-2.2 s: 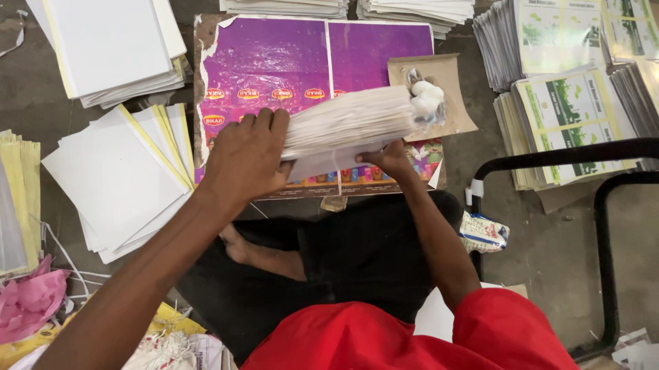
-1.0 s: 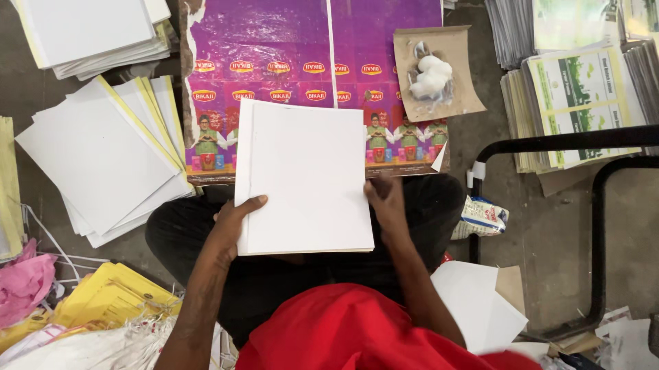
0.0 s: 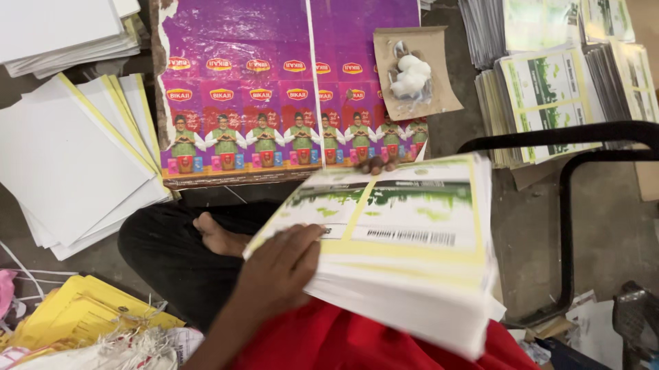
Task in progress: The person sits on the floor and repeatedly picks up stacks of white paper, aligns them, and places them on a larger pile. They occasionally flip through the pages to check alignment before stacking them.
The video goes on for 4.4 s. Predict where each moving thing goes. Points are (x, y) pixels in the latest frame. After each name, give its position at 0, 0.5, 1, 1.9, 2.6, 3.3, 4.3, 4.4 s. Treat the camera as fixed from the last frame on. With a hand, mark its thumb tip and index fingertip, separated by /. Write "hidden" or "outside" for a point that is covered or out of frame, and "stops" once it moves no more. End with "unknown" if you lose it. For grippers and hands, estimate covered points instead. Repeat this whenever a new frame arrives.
thick stack of white sheets with green printed covers: (381, 242) (382, 231) (306, 198) (316, 121) (324, 62) (309, 79) (318, 85) (311, 94)
left hand: (310, 260)/(315, 241) (297, 238)/(275, 208) (255, 211)/(257, 202) (264, 152)/(237, 106) (258, 106)/(218, 75) (260, 91)/(237, 59) (269, 133)/(231, 80) (272, 145)/(223, 78)
right hand: (381, 204)/(372, 167) (383, 186)/(385, 145) (339, 197)/(346, 171) (344, 132)/(352, 102) (377, 92)/(397, 66) (365, 89)/(373, 60) (360, 115)/(376, 65) (367, 123)/(378, 64)

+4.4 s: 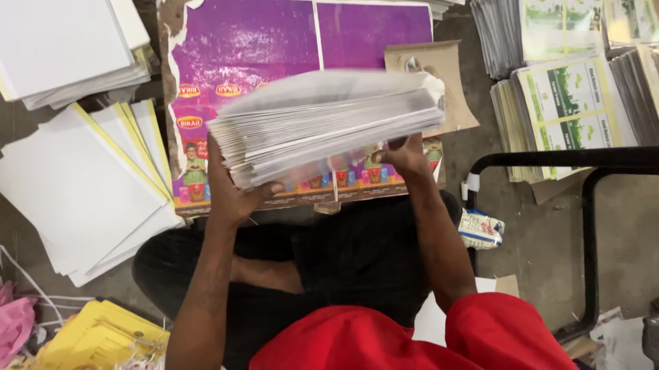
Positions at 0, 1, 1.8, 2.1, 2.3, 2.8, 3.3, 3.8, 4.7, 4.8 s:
thick stack of white sheets with green printed covers: (324, 131) (335, 126) (326, 131) (308, 100) (333, 118) (326, 130) (323, 103) (322, 118) (322, 127) (322, 128)
left hand: (285, 184)/(238, 118) (288, 189)/(228, 109) (278, 165)/(231, 95) (270, 118)/(232, 81) (283, 169)/(222, 116) (277, 150)/(241, 112) (282, 134)/(229, 92) (278, 143)/(227, 97) (283, 157)/(240, 108) (283, 155)/(244, 108)
right hand: (379, 158)/(390, 98) (406, 153)/(415, 77) (382, 134)/(391, 93) (355, 103)/(377, 67) (367, 137)/(384, 104) (373, 136)/(395, 86) (370, 115)/(396, 77) (368, 130)/(382, 91) (367, 143)/(379, 93) (384, 145)/(394, 80)

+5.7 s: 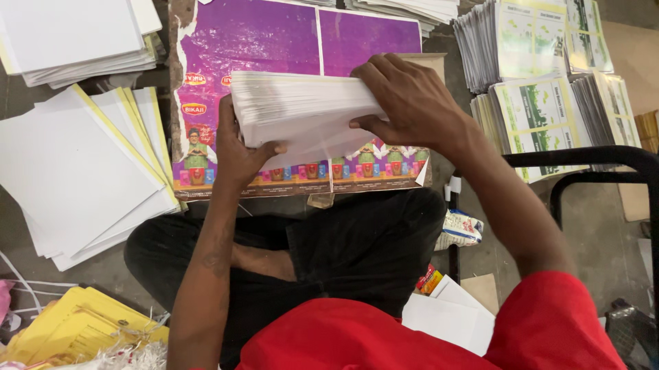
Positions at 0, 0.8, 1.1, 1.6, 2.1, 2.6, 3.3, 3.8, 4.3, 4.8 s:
thick stack of white sheets with green printed covers: (327, 115) (323, 114) (322, 112) (350, 167) (324, 210) (322, 194) (329, 119) (328, 115) (314, 96) (324, 113)
left hand: (289, 146)/(251, 97) (271, 166)/(255, 127) (271, 160)/(254, 131) (198, 178)/(236, 146) (279, 214)/(268, 203) (280, 199)/(262, 185) (275, 146)/(237, 111) (276, 161)/(238, 126) (267, 115)/(246, 95) (273, 143)/(242, 118)
right hand: (351, 126)/(359, 76) (351, 133)/(358, 79) (348, 128)/(358, 75) (413, 189)/(423, 172) (373, 206)/(372, 200) (369, 191)/(377, 175) (380, 146)/(391, 109) (382, 151)/(398, 117) (374, 108)/(386, 86) (373, 132)/(387, 101)

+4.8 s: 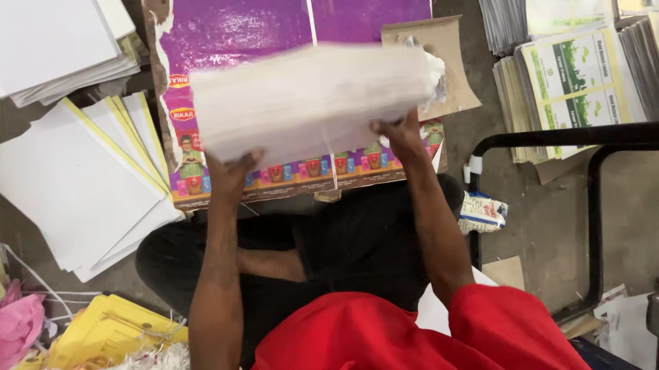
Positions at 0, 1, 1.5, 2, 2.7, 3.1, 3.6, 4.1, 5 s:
thick stack of white sheets with green printed covers: (312, 105) (308, 107) (310, 134) (311, 120) (334, 119) (339, 113) (311, 147) (303, 165) (318, 197)
left hand: (258, 144)/(224, 118) (252, 153)/(238, 135) (253, 169)/(242, 155) (257, 163)/(235, 140) (268, 173)/(226, 145) (270, 172)/(234, 146) (256, 188)/(235, 181) (218, 180)/(176, 172) (290, 223)/(277, 222)
right hand: (369, 122)/(385, 83) (365, 132)/(378, 102) (364, 141)/(370, 119) (361, 139)/(370, 119) (389, 136)/(400, 109) (389, 135)/(412, 104) (366, 169)/(385, 149) (346, 180)/(353, 171) (353, 225)/(368, 211)

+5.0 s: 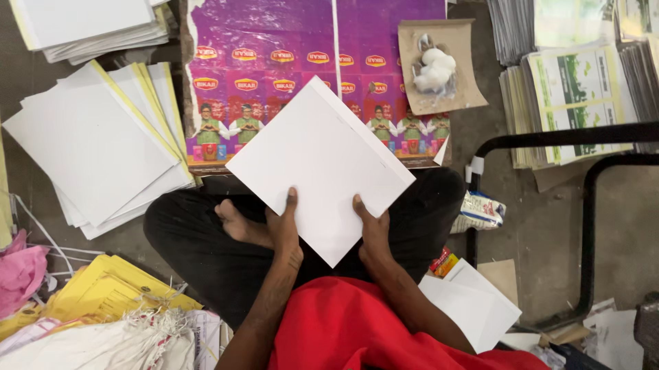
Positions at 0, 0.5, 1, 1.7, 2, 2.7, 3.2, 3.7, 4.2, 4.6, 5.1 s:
thick stack of white sheets with green printed covers: (322, 171) (319, 176) (319, 178) (309, 191) (312, 177) (355, 260) (311, 185) (317, 177) (335, 167) (352, 179) (329, 171)
left hand: (293, 190)/(280, 193) (290, 207)/(288, 203) (296, 203)/(282, 200) (288, 214)/(271, 201) (286, 230)/(259, 204) (251, 233)/(236, 247) (275, 222)/(265, 204) (288, 202)/(277, 196) (321, 203)/(308, 206) (236, 201)/(278, 191) (286, 193)/(283, 189)
right hand: (354, 197)/(368, 190) (356, 199)/(359, 197) (355, 211)/(366, 204) (356, 196)/(357, 169) (363, 200)/(366, 170) (401, 209)/(395, 176) (365, 211)/(370, 179) (364, 172)/(375, 148) (374, 206)/(370, 204) (403, 191)/(396, 188) (376, 147)/(378, 130)

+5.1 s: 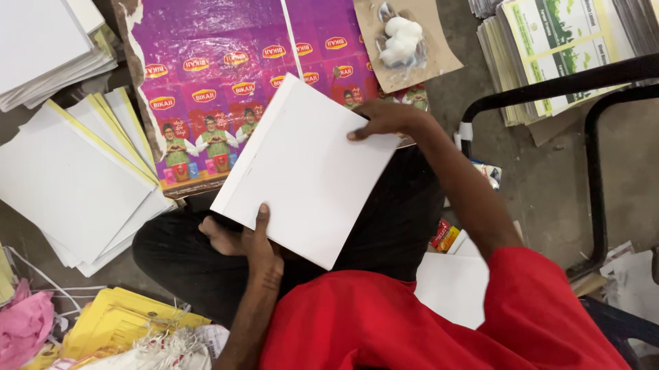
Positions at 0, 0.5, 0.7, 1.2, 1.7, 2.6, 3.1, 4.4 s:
thick stack of white sheets with green printed covers: (307, 172) (309, 157) (312, 159) (316, 198) (293, 130) (293, 108) (272, 73) (288, 83)
left hand: (264, 205)/(263, 198) (281, 208)/(274, 205) (275, 225)/(269, 211) (279, 191)/(272, 179) (249, 174)/(235, 155) (248, 159)/(219, 123) (225, 104)/(170, 81) (241, 139)/(204, 102)
right hand: (352, 138)/(352, 118) (353, 190)/(352, 185) (354, 193)/(352, 186) (361, 204)/(362, 185) (348, 150)/(354, 117) (355, 116)/(363, 70) (334, 83)/(351, 50) (339, 113)/(346, 90)

